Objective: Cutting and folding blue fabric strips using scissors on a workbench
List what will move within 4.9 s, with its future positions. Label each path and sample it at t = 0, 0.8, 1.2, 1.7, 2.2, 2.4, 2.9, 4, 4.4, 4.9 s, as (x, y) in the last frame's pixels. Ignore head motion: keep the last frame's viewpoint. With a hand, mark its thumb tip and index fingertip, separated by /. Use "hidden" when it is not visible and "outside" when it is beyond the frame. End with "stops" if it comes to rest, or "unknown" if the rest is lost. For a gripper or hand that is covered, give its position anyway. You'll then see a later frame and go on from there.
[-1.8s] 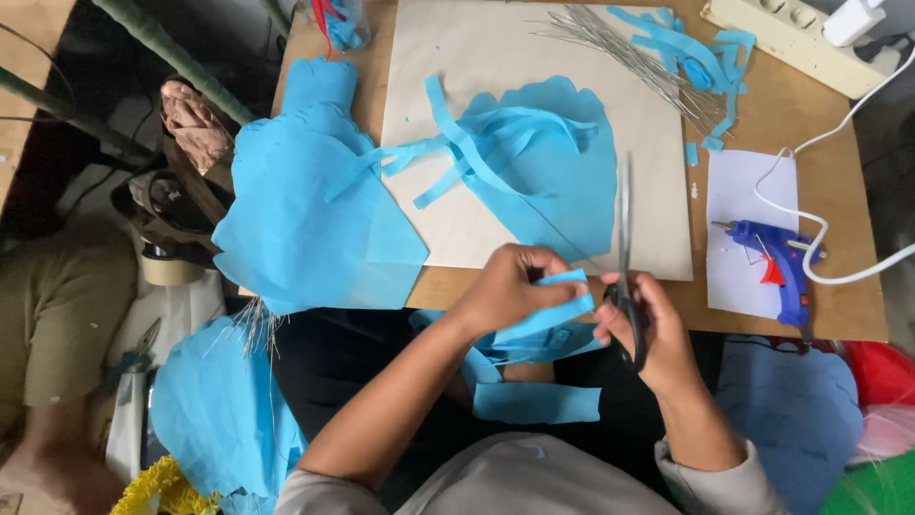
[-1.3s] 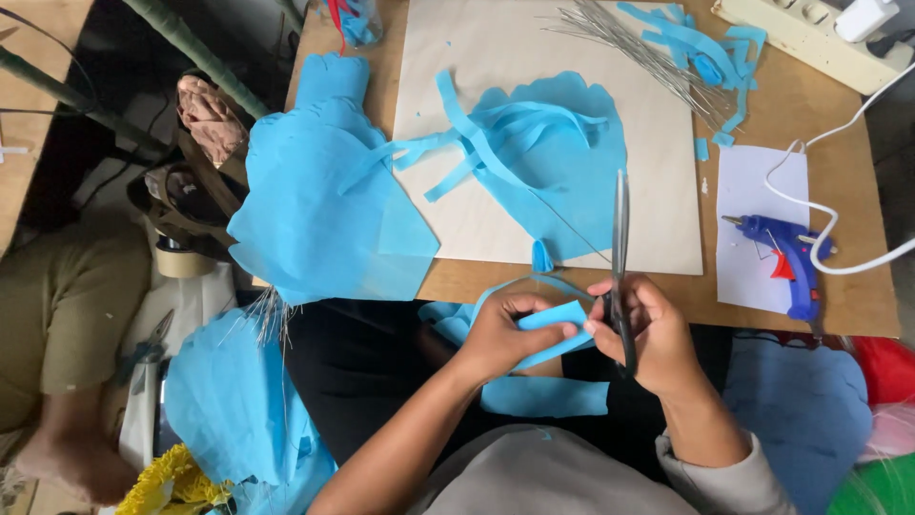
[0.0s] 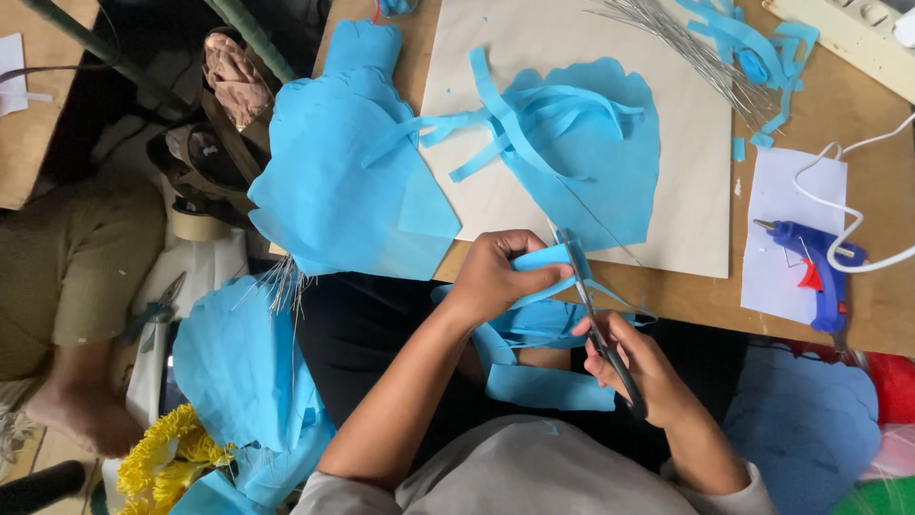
black-handled scissors: (593, 323) (597, 317) (596, 299) (595, 286) (617, 262) (619, 262) (611, 264) (577, 313) (570, 310) (570, 309)
folded blue fabric piece: (548, 269) (563, 274) (565, 271) (565, 264) (554, 269) (541, 276) (550, 289) (527, 241) (533, 250) (532, 251)
left hand: (565, 274)/(552, 274) (578, 284)/(570, 281) (586, 279)/(577, 276) (589, 275)/(578, 271) (578, 272)/(566, 266) (565, 275)/(549, 269) (582, 299)/(563, 283) (540, 239)/(529, 238) (548, 251)/(537, 251) (548, 249)/(536, 252)
right hand: (584, 361)/(577, 335) (587, 355)/(579, 330) (584, 331)/(578, 310) (585, 317)/(576, 300) (611, 286)/(596, 269) (639, 279)/(583, 266) (576, 307)/(590, 259) (569, 351)/(556, 317) (561, 342)/(550, 316) (559, 344)/(553, 322)

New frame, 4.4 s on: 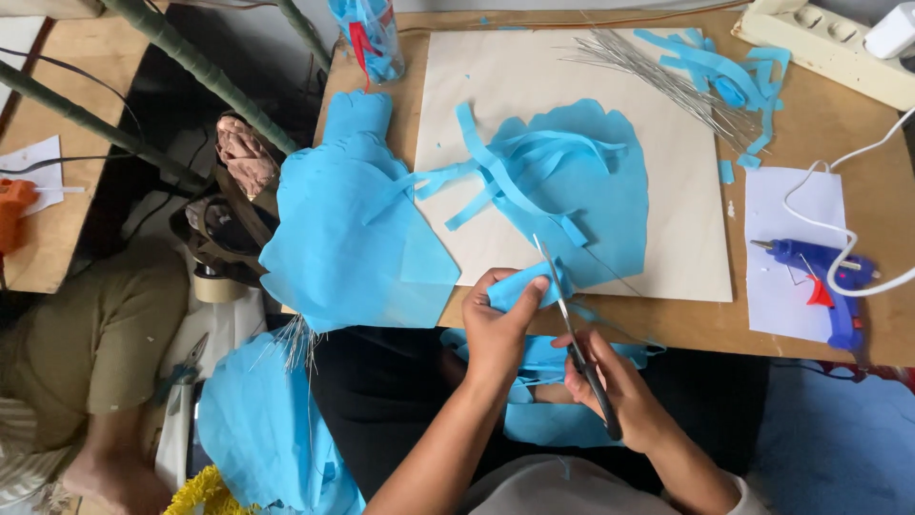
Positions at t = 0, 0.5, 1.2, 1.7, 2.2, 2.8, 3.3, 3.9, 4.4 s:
black-handled scissors: (573, 340) (573, 339) (579, 342) (583, 331) (582, 325) (583, 320) (589, 290) (621, 263) (569, 342)
folded blue fabric piece: (526, 286) (526, 287) (537, 295) (544, 302) (546, 301) (547, 300) (538, 279) (550, 289) (524, 273)
left hand: (541, 286)/(531, 286) (541, 284)/(530, 287) (550, 293)/(537, 302) (560, 302)/(552, 301) (563, 301)/(557, 297) (563, 302)/(560, 297) (552, 275)/(548, 274) (547, 284)/(548, 280) (522, 270)/(519, 268)
right hand: (566, 374)/(555, 347) (564, 377)/(559, 354) (570, 377)/(562, 353) (572, 366)/(564, 339) (575, 358)/(565, 329) (576, 351)/(567, 325) (598, 309)/(565, 303) (578, 305)/(592, 267) (557, 376)/(548, 348)

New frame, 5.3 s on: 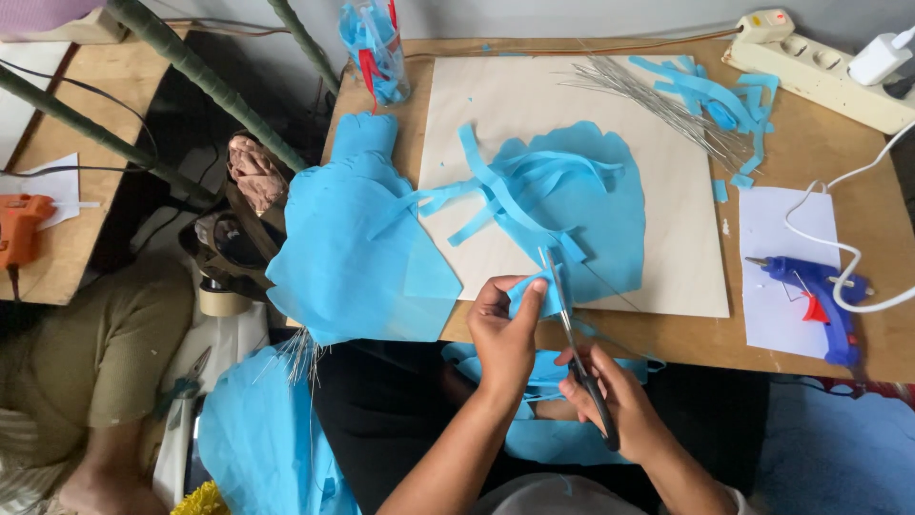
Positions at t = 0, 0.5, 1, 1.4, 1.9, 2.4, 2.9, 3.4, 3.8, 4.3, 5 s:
black-handled scissors: (575, 352) (577, 349) (579, 342) (581, 337) (599, 322) (627, 297) (578, 360) (572, 349) (573, 349) (574, 346) (581, 334)
folded blue fabric piece: (538, 293) (545, 297) (551, 305) (554, 306) (542, 306) (567, 321) (539, 285) (542, 291) (544, 291) (546, 293) (560, 302)
left hand: (538, 288)/(535, 285) (545, 294)/(540, 293) (553, 299)/(547, 299) (557, 300)/(552, 301) (550, 294)/(544, 295) (571, 314)/(563, 315) (530, 286)/(527, 287) (539, 291)/(533, 292) (539, 292)/(535, 292) (543, 290)/(537, 294) (560, 295)/(553, 297)
right hand: (561, 386)/(559, 366) (564, 380)/(561, 363) (569, 372)/(561, 353) (571, 366)/(565, 344) (582, 343)/(580, 323) (583, 325)/(604, 294) (566, 396)/(558, 362) (559, 382)/(553, 354) (559, 382)/(555, 358) (561, 384)/(561, 364) (566, 363)/(566, 349)

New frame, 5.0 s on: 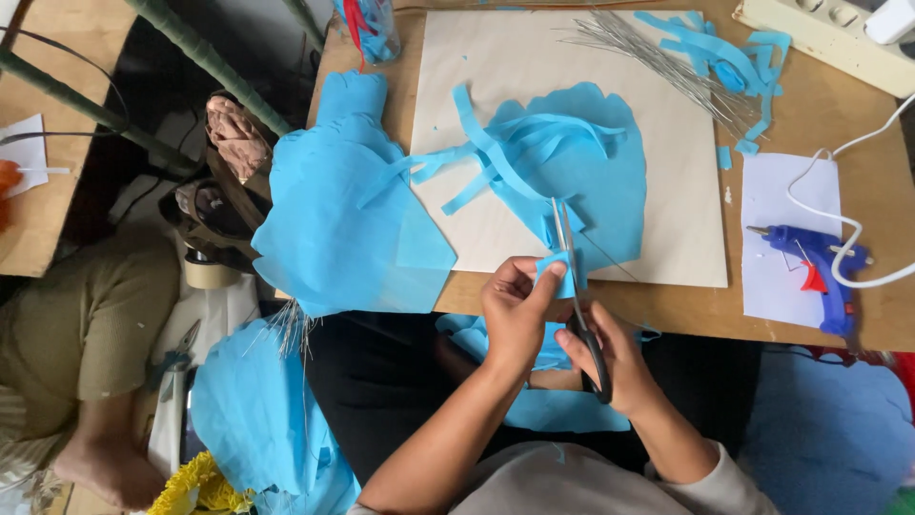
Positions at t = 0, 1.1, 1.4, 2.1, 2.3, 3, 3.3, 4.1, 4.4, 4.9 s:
black-handled scissors: (578, 308) (626, 270) (589, 309) (569, 326) (571, 326) (570, 322) (576, 322) (580, 318) (582, 315) (615, 295)
folded blue fabric piece: (558, 275) (567, 290) (537, 259) (540, 264) (541, 265) (542, 266) (554, 271) (562, 284) (562, 290) (467, 261)
left hand: (557, 268)/(550, 270) (565, 301)/(553, 297) (533, 267)/(522, 264) (538, 274)/(526, 267) (540, 275)/(528, 268) (541, 275)/(529, 262) (560, 279)/(541, 268) (562, 276)/(556, 277) (575, 282)/(566, 283) (452, 251)/(460, 254)
right hand: (562, 337)/(562, 323) (580, 300)/(600, 268) (573, 341)/(568, 310) (558, 357)/(552, 331) (560, 361)/(553, 330) (560, 357)/(556, 338) (562, 352)/(560, 333) (561, 349)/(561, 328) (562, 344)/(562, 326) (621, 317)/(587, 304)

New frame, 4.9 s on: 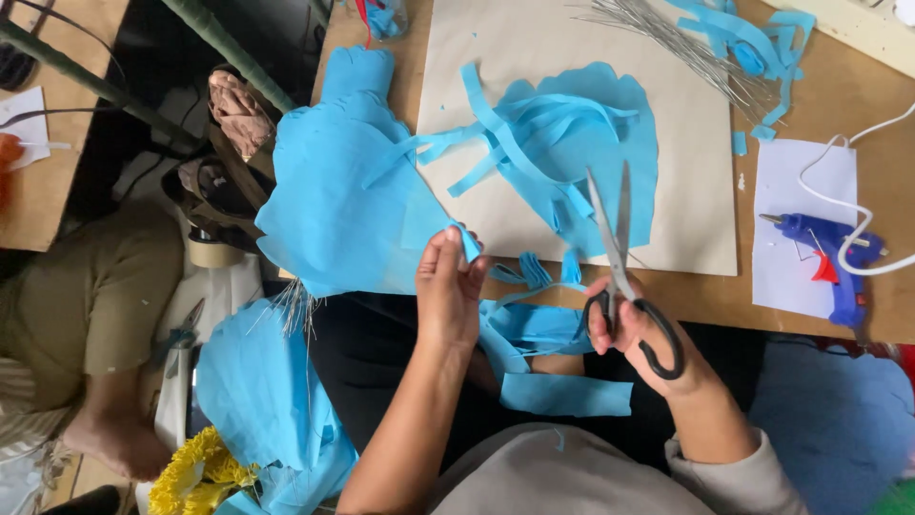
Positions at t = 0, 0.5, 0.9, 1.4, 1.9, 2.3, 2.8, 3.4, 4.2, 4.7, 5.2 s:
black-handled scissors: (619, 280) (626, 278) (640, 264) (669, 252) (673, 249) (615, 292) (606, 282) (575, 393) (598, 326) (587, 328) (668, 299)
folded blue fabric piece: (467, 243) (566, 303) (567, 292) (556, 270) (553, 273) (470, 313) (491, 417) hidden hidden hidden hidden
narrow blue fabric strip: (578, 200) (578, 200) (578, 200) (578, 200) (578, 200) (578, 200) (578, 200) (578, 200) (550, 366) (526, 323) (541, 314)
left hand: (452, 232)/(461, 235) (559, 293)/(558, 291) (535, 279)/(540, 256) (481, 269)/(481, 250) (469, 269)/(471, 255) (442, 316)/(442, 305) (474, 452)/(473, 441) (470, 264)/(470, 245) (544, 370)/(534, 365) (501, 315)/(509, 300) (489, 307)/(476, 281)
right hand: (625, 303)/(590, 288) (588, 309)/(601, 274) (597, 291)/(614, 263) (623, 282)/(644, 248) (626, 277)/(650, 247) (598, 332)/(600, 292) (615, 330)/(616, 287) (608, 425)/(575, 420) (567, 374)/(574, 323) (564, 359)/(567, 317) (615, 327)/(639, 286)

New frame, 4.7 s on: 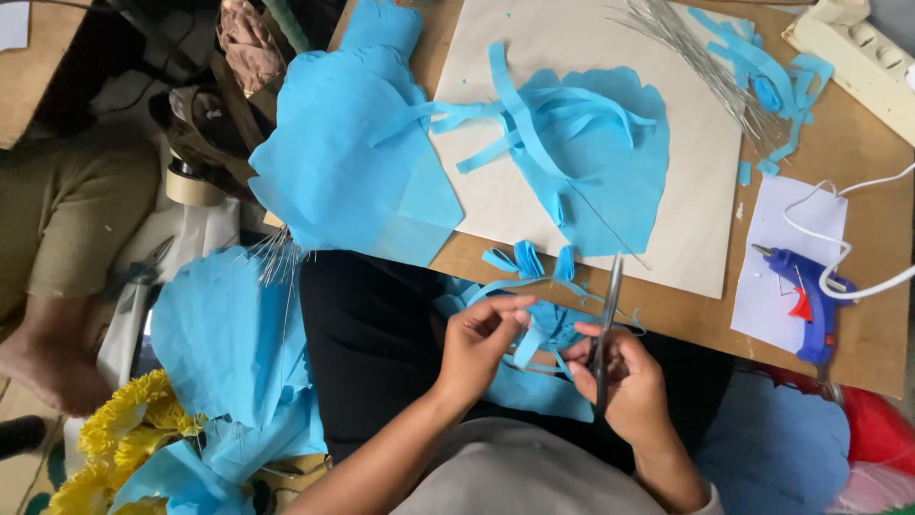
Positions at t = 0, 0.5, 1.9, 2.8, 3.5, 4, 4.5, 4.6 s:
black-handled scissors: (602, 343) (693, 328) (672, 233) stops
narrow blue fabric strip: (540, 329) (559, 322) (326, 284) (475, 283) (553, 301) (574, 286) (530, 262) (536, 270)
narrow blue fabric strip: (559, 207) (559, 207) (559, 207) (577, 212) (580, 302) (584, 303) (575, 297) (589, 312)
left hand: (521, 317)/(531, 303) (509, 307)/(498, 277) (162, 236)/(183, 221) (474, 280)/(476, 281) (599, 309)/(595, 287) (564, 284)/(569, 273) (525, 264)/(524, 267) (531, 272)/(530, 272)
right hand: (571, 371)/(581, 328) (631, 347)/(663, 309) (547, 416)/(538, 426) (572, 217)/(590, 194) (585, 312)/(594, 301) (602, 306)/(607, 309) (632, 309)/(637, 315) (653, 335)/(661, 351)

